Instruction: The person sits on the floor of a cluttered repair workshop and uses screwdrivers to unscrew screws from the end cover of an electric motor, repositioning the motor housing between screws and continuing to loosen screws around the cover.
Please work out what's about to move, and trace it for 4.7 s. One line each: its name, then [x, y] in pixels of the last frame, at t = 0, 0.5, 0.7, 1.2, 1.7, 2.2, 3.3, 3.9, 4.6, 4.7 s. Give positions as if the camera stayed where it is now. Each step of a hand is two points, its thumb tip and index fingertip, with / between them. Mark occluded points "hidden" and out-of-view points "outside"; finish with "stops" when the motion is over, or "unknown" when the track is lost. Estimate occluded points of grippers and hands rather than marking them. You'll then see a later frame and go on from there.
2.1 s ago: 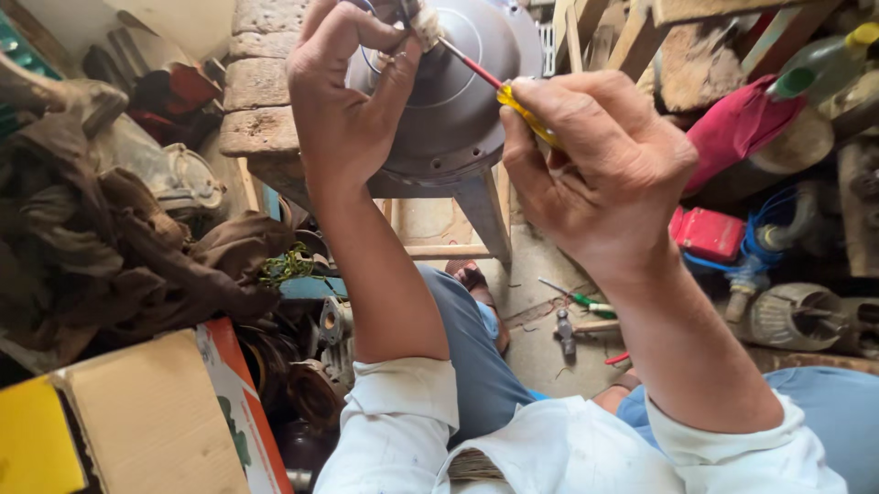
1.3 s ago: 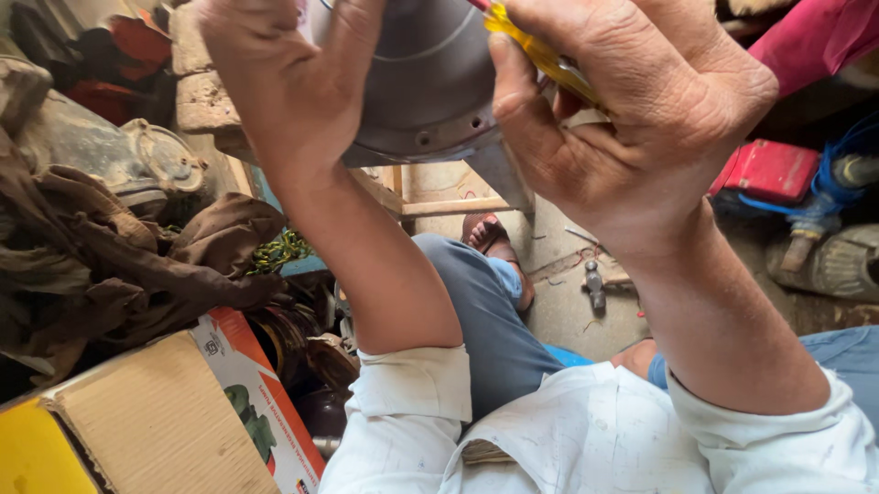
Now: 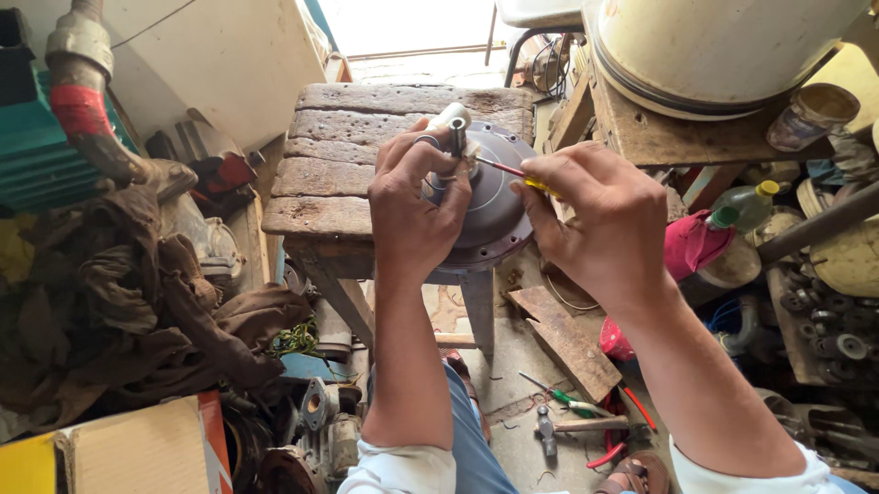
grey-purple round motor housing with shaft: [474, 192] [481, 203] [483, 205] [488, 209] [484, 211] [479, 214] stops
small yellow screwdriver with red shaft: [529, 178] [521, 182] [539, 190] [543, 199] [539, 202] [537, 220] [511, 212] [525, 214] [539, 212] [529, 210]
left hand: [461, 169]/[453, 169] [458, 182]/[449, 182] [472, 192]/[451, 188] [472, 196]/[463, 180] [471, 198]/[457, 185] [461, 198]/[454, 195] [460, 206]/[450, 202] [458, 206]/[450, 202] [466, 209]/[461, 198] [465, 210]/[459, 199]
right hand: [519, 183]/[528, 165] [520, 185]/[536, 169] [523, 196]/[537, 177] [520, 201]/[544, 173] [517, 207]/[540, 178] [535, 224]/[540, 214] [526, 235]/[524, 216] [512, 217]/[523, 206] [512, 210]/[530, 191] [513, 222]/[530, 199]

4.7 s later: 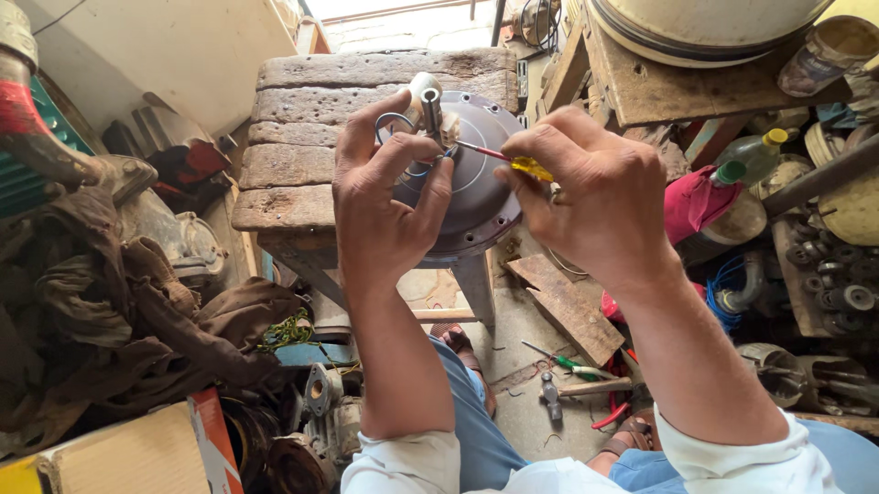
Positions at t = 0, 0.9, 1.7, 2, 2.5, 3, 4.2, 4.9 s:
grey-purple round motor housing with shaft: [455, 172] [435, 172] [440, 166] [441, 167] [441, 175] stops
small yellow screwdriver with red shaft: [516, 162] [481, 176] [482, 179] [489, 206] [484, 220] [498, 211] [496, 212] [516, 168]
white capacitor with bracket and wires: [422, 91] [411, 101] [399, 111] stops
left hand: [443, 167]/[436, 154] [392, 201]/[385, 172] [435, 200]/[426, 179] [421, 143]/[414, 114] [433, 164]/[429, 143] [445, 211]/[429, 162] [436, 194]/[429, 171] [447, 159]/[441, 149]
right hand: [499, 177]/[517, 148] [453, 164]/[440, 134] [433, 170]/[449, 170] [445, 182]/[456, 168] [446, 183]/[456, 171] [451, 186]/[458, 193] [454, 179]/[452, 157] [457, 171]/[460, 165]

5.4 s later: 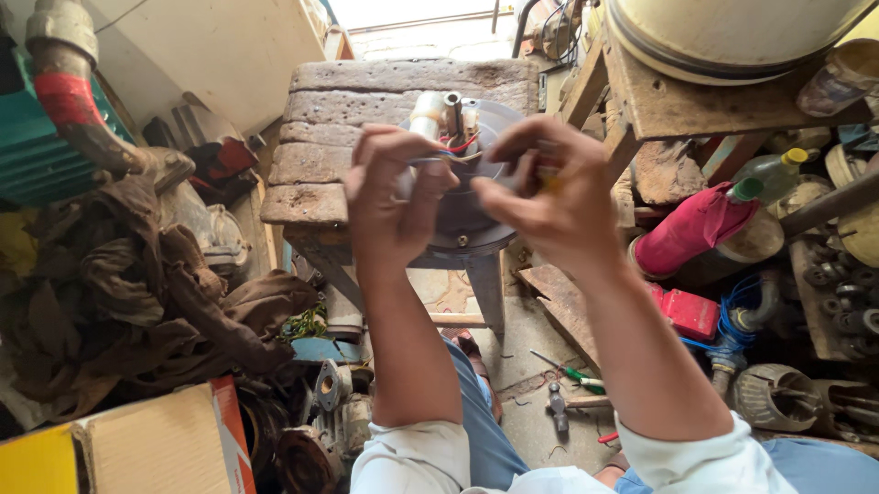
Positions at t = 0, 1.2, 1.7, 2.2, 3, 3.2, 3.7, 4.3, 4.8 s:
grey-purple round motor housing with shaft: [460, 174] [460, 174] [460, 174] [467, 172] [482, 167] [483, 172] [489, 172] [487, 162] [480, 162]
large green-handled screwdriver: [570, 372] [570, 372] [570, 372] [588, 346] [653, 251] [635, 241] [574, 214] [590, 190] [587, 178]
white capacitor with bracket and wires: [427, 115] hidden hidden hidden [472, 104] [481, 108] [499, 122] [492, 94] [487, 96]

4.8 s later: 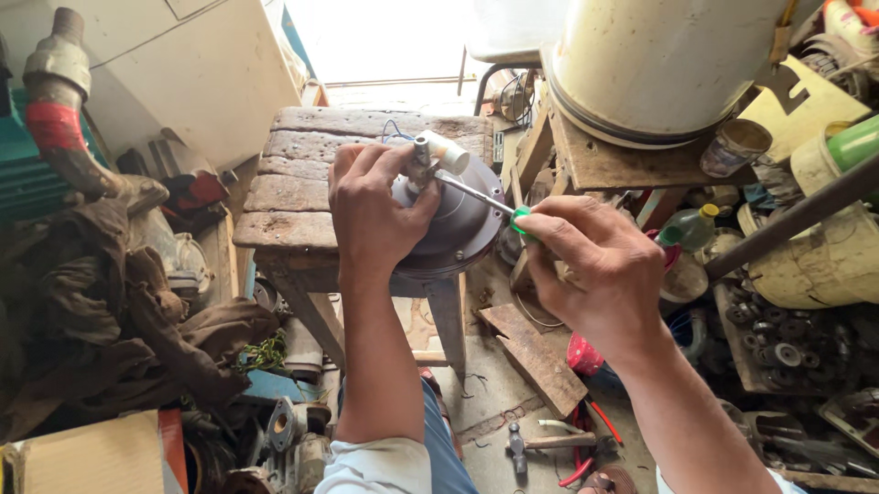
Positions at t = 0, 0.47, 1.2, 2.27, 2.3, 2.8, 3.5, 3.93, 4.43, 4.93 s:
grey-purple round motor housing with shaft: [437, 203] [439, 208] [440, 212] [435, 215] [435, 215] [436, 214] [440, 213] [441, 213] [444, 214] [420, 216]
large green-handled screwdriver: [515, 214] [509, 214] [507, 217] [519, 224] [518, 225] [517, 227] [523, 227] [522, 226] [537, 229] [698, 341]
white capacitor with bracket and wires: [444, 151] [443, 151] [442, 152] [444, 157] [443, 158] [445, 157] [448, 154] [450, 154] [457, 156] [608, 216]
left hand: [432, 183]/[415, 151] [431, 182]/[412, 151] [424, 179]/[408, 150] [427, 188]/[406, 169] [427, 188]/[407, 168] [430, 187]/[413, 169] [433, 186]/[414, 166] [433, 184]/[415, 165] [438, 187]/[420, 168] [564, 255]/[557, 227]
right hand: [528, 232]/[527, 208] [523, 233]/[521, 208] [519, 231]/[517, 201] [523, 237]/[534, 205] [522, 236]/[532, 207] [516, 234]/[529, 210] [518, 237]/[537, 206] [520, 235]/[535, 213] [524, 242]/[551, 213] [675, 339]/[710, 322]

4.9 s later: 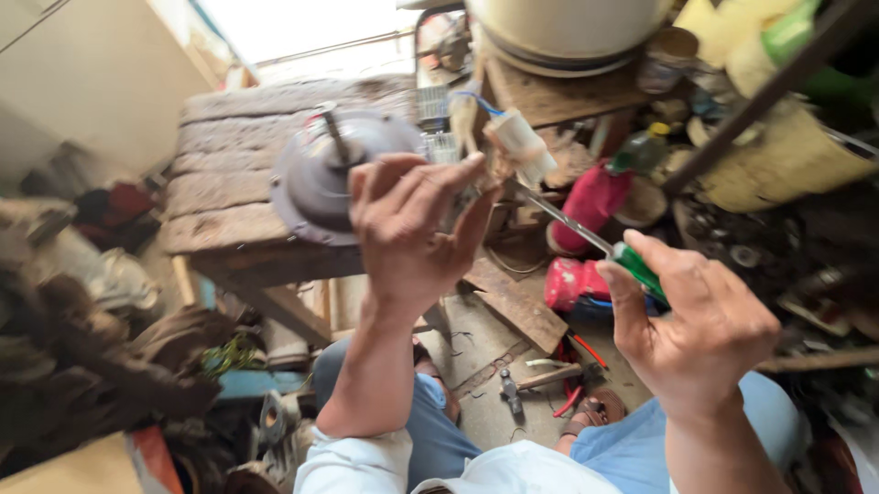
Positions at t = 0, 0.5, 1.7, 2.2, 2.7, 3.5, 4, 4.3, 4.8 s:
grey-purple round motor housing with shaft: [346, 176] [346, 176] hidden hidden hidden [359, 166] [360, 165] [359, 172] [367, 158]
large green-handled screwdriver: [617, 252] [667, 363] hidden [619, 364] [607, 362] [577, 346] [560, 342] [552, 305] [529, 207]
white capacitor with bracket and wires: [521, 145] [679, 306] [737, 327] hidden hidden hidden hidden hidden hidden
left hand: [487, 193]/[472, 166] [618, 322]/[632, 294] [692, 340]/[697, 304] unknown
right hand: [602, 255]/[632, 232] [660, 359]/[663, 350] [571, 375]/[587, 345] [600, 340]/[594, 339] [590, 348]/[588, 342] [576, 352]/[580, 347] [558, 347]/[561, 342] [568, 318]/[568, 297] [586, 15]/outside

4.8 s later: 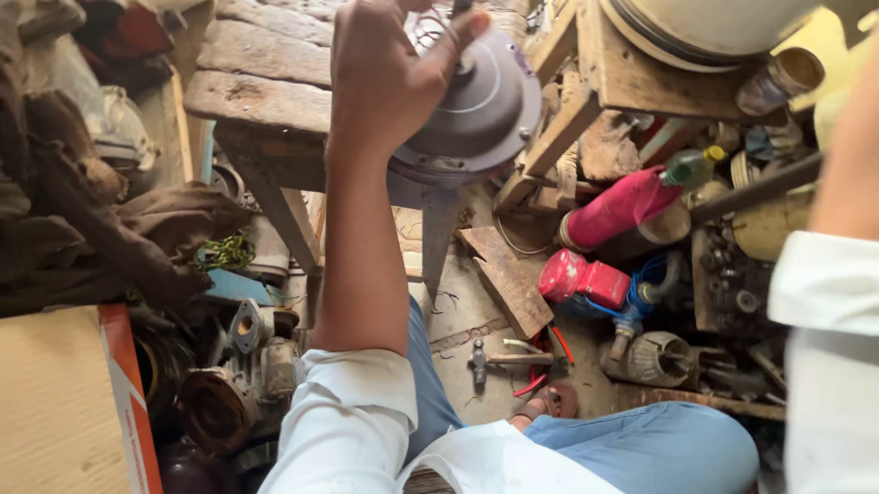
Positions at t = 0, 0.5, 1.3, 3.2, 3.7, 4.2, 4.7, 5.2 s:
grey-purple round motor housing with shaft: [464, 96] [447, 92] [453, 92] [451, 95] [451, 80] [450, 81] [436, 86] [435, 86]
large green-handled screwdriver: [584, 201] [624, 31] [625, 60] hidden [628, 53] [624, 18] [551, 117] [551, 122]
left hand: [488, 26]/outside outside/[367, 48] [369, 8]/[379, 35] [381, 2]/[360, 28] outside/[390, 28] outside/[398, 20] outside/[391, 25] outside/[384, 11]
right hand: [776, 18]/outside outside [640, 17]/outside unknown

